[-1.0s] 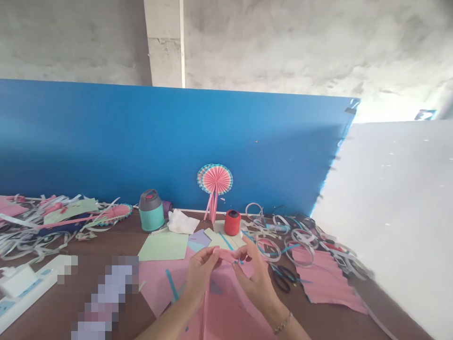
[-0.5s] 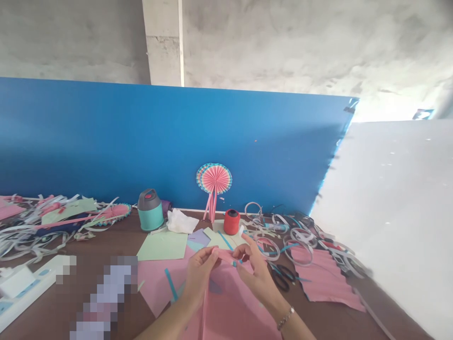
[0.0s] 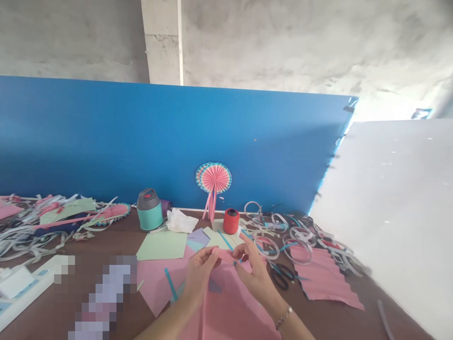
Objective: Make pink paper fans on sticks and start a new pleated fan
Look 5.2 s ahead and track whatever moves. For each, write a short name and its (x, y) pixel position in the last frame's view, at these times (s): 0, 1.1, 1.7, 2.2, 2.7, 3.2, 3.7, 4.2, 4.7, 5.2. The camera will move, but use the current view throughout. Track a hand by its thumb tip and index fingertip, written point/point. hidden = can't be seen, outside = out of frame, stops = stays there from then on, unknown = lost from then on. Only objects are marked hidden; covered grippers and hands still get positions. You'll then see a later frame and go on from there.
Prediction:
left hand: (219, 250)/(221, 249) (223, 252)/(224, 255) (225, 257)/(228, 250) (227, 257)/(229, 253) (227, 260)/(227, 256) (229, 263)/(228, 257) (230, 261)/(227, 259) (230, 261)/(227, 261) (226, 257)/(224, 257) (226, 256)/(224, 257)
right hand: (238, 261)/(239, 233) (232, 268)/(229, 276) (234, 262)/(236, 272) (235, 261)/(238, 270) (234, 259)/(238, 269) (235, 262)/(238, 270) (235, 263)/(238, 271) (236, 265)/(236, 272) (235, 262)/(228, 269) (237, 262)/(231, 243)

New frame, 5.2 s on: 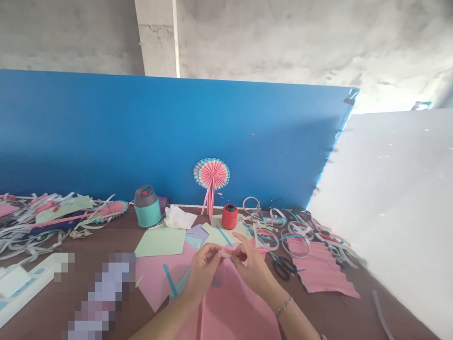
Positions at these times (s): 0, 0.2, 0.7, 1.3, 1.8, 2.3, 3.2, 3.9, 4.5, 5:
folded pink pleated fan with stick: (228, 252) (229, 250) (229, 248) (230, 246) (226, 241) (228, 242) (230, 253) stops
left hand: (224, 251)/(222, 252) (224, 251)/(223, 252) (220, 249)/(219, 249) (221, 249)/(220, 251) (215, 244)/(213, 245) (217, 246)/(217, 248) (219, 250)/(219, 245) (226, 256)/(226, 261) (215, 244)/(224, 248) (214, 244)/(219, 250)
right hand: (236, 257)/(230, 238) (236, 257)/(229, 246) (234, 252)/(227, 253) (237, 252)/(235, 239) (236, 255)/(235, 248) (232, 247)/(243, 253) (234, 253)/(233, 255) (228, 259)/(229, 267) (232, 255)/(230, 258) (234, 260)/(229, 258)

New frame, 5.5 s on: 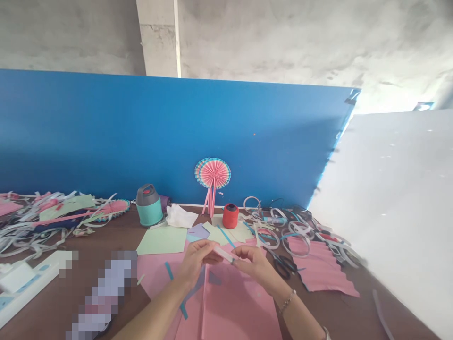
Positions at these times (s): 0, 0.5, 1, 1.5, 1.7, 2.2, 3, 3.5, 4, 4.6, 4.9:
folded pink pleated fan with stick: (230, 258) (229, 258) (231, 255) (230, 255) (230, 255) (231, 256) (231, 256) (235, 252) (222, 253) (191, 263) (205, 261)
pink paper stick: (205, 289) (205, 289) (205, 289) (205, 289) (205, 289) (205, 289) (205, 289) (205, 289) (205, 289) (201, 287) (214, 265)
left hand: (215, 242)/(220, 249) (215, 246)/(217, 245) (225, 257)/(230, 260) (225, 260)/(232, 261) (224, 259)/(233, 260) (224, 259)/(230, 264) (222, 261)/(229, 268) (187, 228)/(191, 235) (207, 234)/(213, 235) (187, 228)/(192, 226) (195, 231)/(200, 229)
right hand: (233, 262)/(230, 262) (233, 260)/(230, 262) (231, 259)/(229, 261) (230, 260)/(229, 264) (229, 260)/(228, 265) (228, 261)/(229, 265) (227, 260)/(230, 265) (235, 255)/(233, 256) (226, 256)/(221, 256) (209, 259)/(213, 260) (220, 245)/(219, 249)

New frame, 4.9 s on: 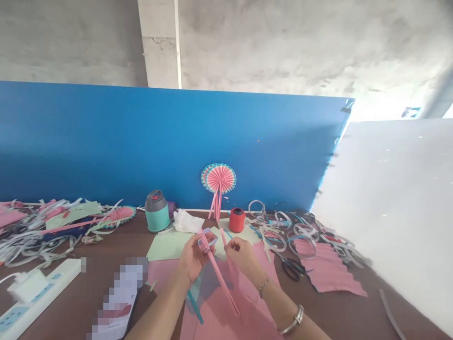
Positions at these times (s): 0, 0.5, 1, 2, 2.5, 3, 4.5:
folded pink pleated fan with stick: (215, 265) (224, 276) (230, 272) (229, 271) (229, 270) (229, 271) (233, 280)
pink paper stick: (231, 267) (239, 281) (242, 279) (236, 283) (237, 282) (239, 282) (250, 276)
left hand: (204, 236)/(209, 234) (217, 243)/(227, 243) (229, 244)/(230, 238) (219, 253)/(221, 239) (219, 248)/(220, 248) (221, 251)/(220, 253) (224, 250)/(228, 249)
right hand: (228, 249)/(228, 254) (230, 255)/(233, 259) (235, 255)/(237, 261) (226, 259)/(226, 268) (228, 257)/(231, 266) (235, 250)/(235, 261) (242, 248)/(240, 258)

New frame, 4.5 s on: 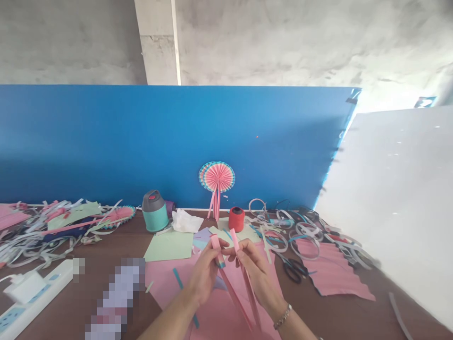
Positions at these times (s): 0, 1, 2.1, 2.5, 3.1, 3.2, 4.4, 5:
folded pink pleated fan with stick: (229, 282) (229, 285) (225, 274) (225, 273) (225, 272) (225, 272) (224, 269) (223, 264)
pink paper stick: (247, 279) (245, 266) (247, 257) (246, 262) (246, 261) (246, 261) (241, 269) (245, 266)
left hand: (221, 251)/(225, 250) (222, 250)/(226, 248) (209, 237)/(210, 236) (206, 236)/(208, 235) (206, 236)/(207, 235) (206, 236)/(207, 234) (206, 237)/(206, 236) (201, 235)/(200, 234)
right hand: (238, 250)/(237, 260) (228, 258)/(226, 251) (241, 257)/(236, 257) (236, 262)/(238, 268) (234, 259)/(242, 268) (237, 261)/(236, 262) (230, 276)/(231, 284) (230, 273)/(233, 270)

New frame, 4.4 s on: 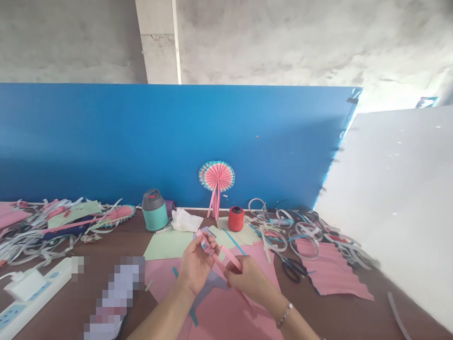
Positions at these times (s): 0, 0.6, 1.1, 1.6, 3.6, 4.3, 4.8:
folded pink pleated fan with stick: (223, 268) (222, 263) (225, 267) (228, 267) (235, 253) stops
pink paper stick: (241, 268) (244, 265) (241, 266) hidden (244, 258) (241, 263) (244, 263)
left hand: (206, 236)/(206, 235) (200, 234)/(200, 233) (215, 239)/(217, 237) (219, 245)/(225, 246) (219, 224)/(229, 230) stops
right hand: (230, 275)/(230, 283) (230, 272)/(232, 269) (233, 252)/(236, 266) unknown

